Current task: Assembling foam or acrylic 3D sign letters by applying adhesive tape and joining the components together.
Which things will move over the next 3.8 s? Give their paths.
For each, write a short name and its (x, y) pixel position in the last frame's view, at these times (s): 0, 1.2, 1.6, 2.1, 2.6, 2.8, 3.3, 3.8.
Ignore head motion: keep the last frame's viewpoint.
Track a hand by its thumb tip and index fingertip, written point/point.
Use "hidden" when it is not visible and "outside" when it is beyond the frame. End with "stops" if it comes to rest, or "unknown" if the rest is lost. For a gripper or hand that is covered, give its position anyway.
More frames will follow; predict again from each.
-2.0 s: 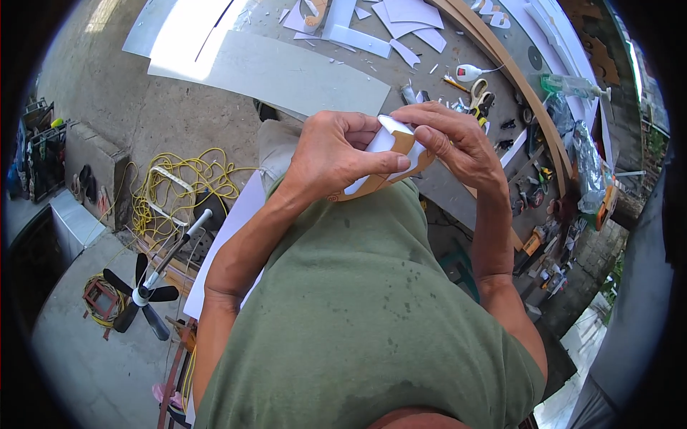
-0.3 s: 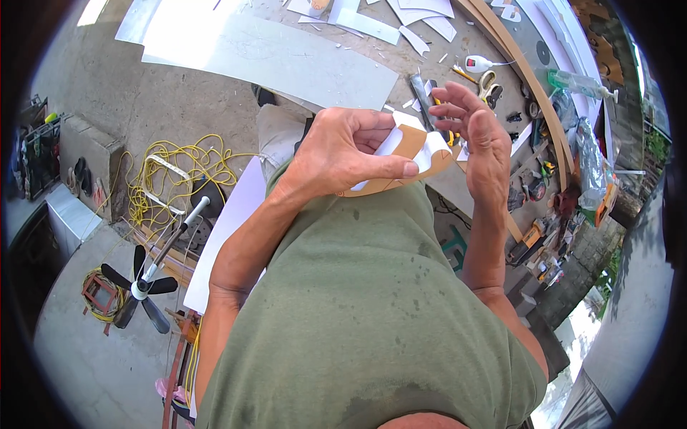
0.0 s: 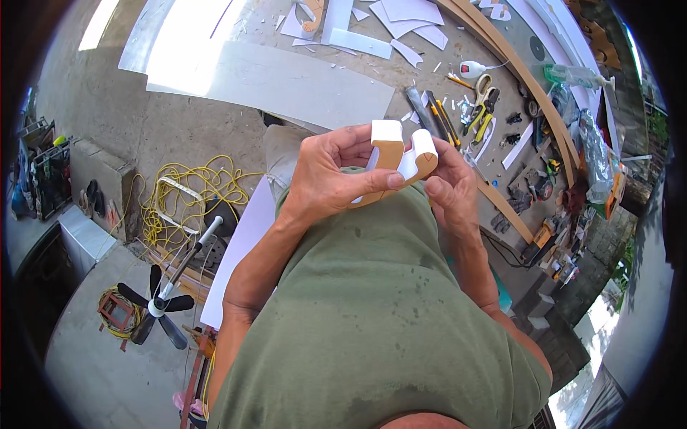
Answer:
tan and white 3D letter y body: (393, 164) (388, 161) (390, 156) (375, 158) (381, 143) (384, 141) (392, 134) (394, 127)
left hand: (401, 179)/(390, 130) (392, 174)/(372, 108) (399, 174)/(369, 98) (382, 147)/(372, 108) (381, 151)/(365, 98) (383, 151)/(362, 92) (375, 159)/(360, 120) (372, 179)/(362, 140)
right hand: (429, 181)/(418, 135) (411, 170)/(417, 118) (413, 169)/(420, 116) (407, 146)/(407, 114) (412, 121)/(401, 104) (415, 118)/(403, 96) (419, 113)/(410, 87) (425, 109)/(415, 82)

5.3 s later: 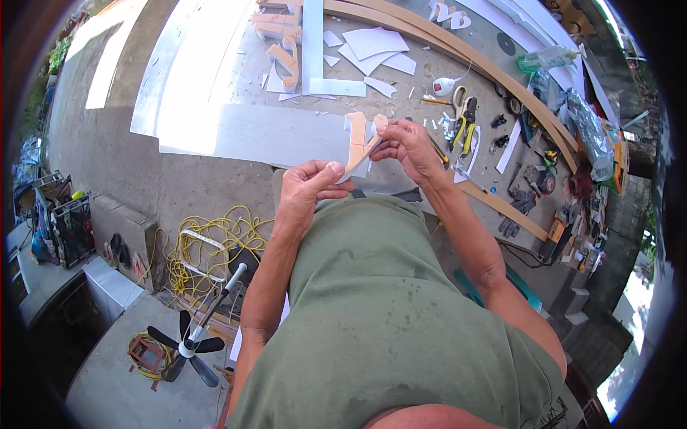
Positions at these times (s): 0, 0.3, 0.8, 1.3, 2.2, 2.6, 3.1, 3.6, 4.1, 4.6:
tan and white 3D letter y body: (361, 145) (362, 133) (337, 103) (333, 98) (490, 36) (488, 28) (495, 27) (491, 38) stops
flat white letter y face: hidden hidden hidden hidden (419, 3) (463, 5) (492, 26) (494, 38) (490, 34) (490, 34)
left hand: (339, 167)/(343, 169) (337, 157)/(334, 149) (328, 129)/(341, 128) (324, 115)/(327, 121) (406, 29)/(405, 38) (452, 29)/(448, 37) (476, 48)/(471, 53) (423, 48)/(421, 54) (271, 95)/(274, 103) (223, 126)/(225, 127)
right hand: (383, 128)/(377, 130) (383, 122)/(377, 116) (364, 97)/(364, 86) (344, 101)/(346, 100) (491, 35)/(489, 42) (489, 32)/(487, 41) (487, 50)/(482, 50) (496, 54)/(493, 55) (510, 57)/(507, 59) (457, 99)/(451, 95)

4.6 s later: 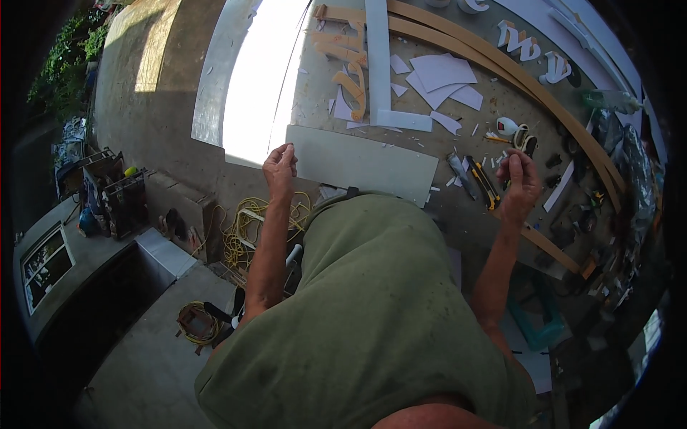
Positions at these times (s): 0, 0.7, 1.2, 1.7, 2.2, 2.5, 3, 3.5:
white sheet offcut with curved edge: (433, 92) (433, 92) (433, 92) (433, 86) (422, 103) (384, 154) (374, 157) (365, 158)
left hand: (291, 147)/(292, 146) (337, 145)/(340, 139) (373, 130)/(375, 114) (356, 136)/(357, 129) (374, 147)/(375, 138) (374, 161)/(376, 154) (364, 162)/(366, 157) (351, 155)/(354, 147)
right hand: (516, 158)/(512, 151) (429, 181)/(434, 176) (456, 104)/(464, 86) (451, 84)/(450, 57) (436, 106)/(438, 103) (399, 156)/(396, 153) (420, 177)/(416, 174) (441, 183)/(439, 178)

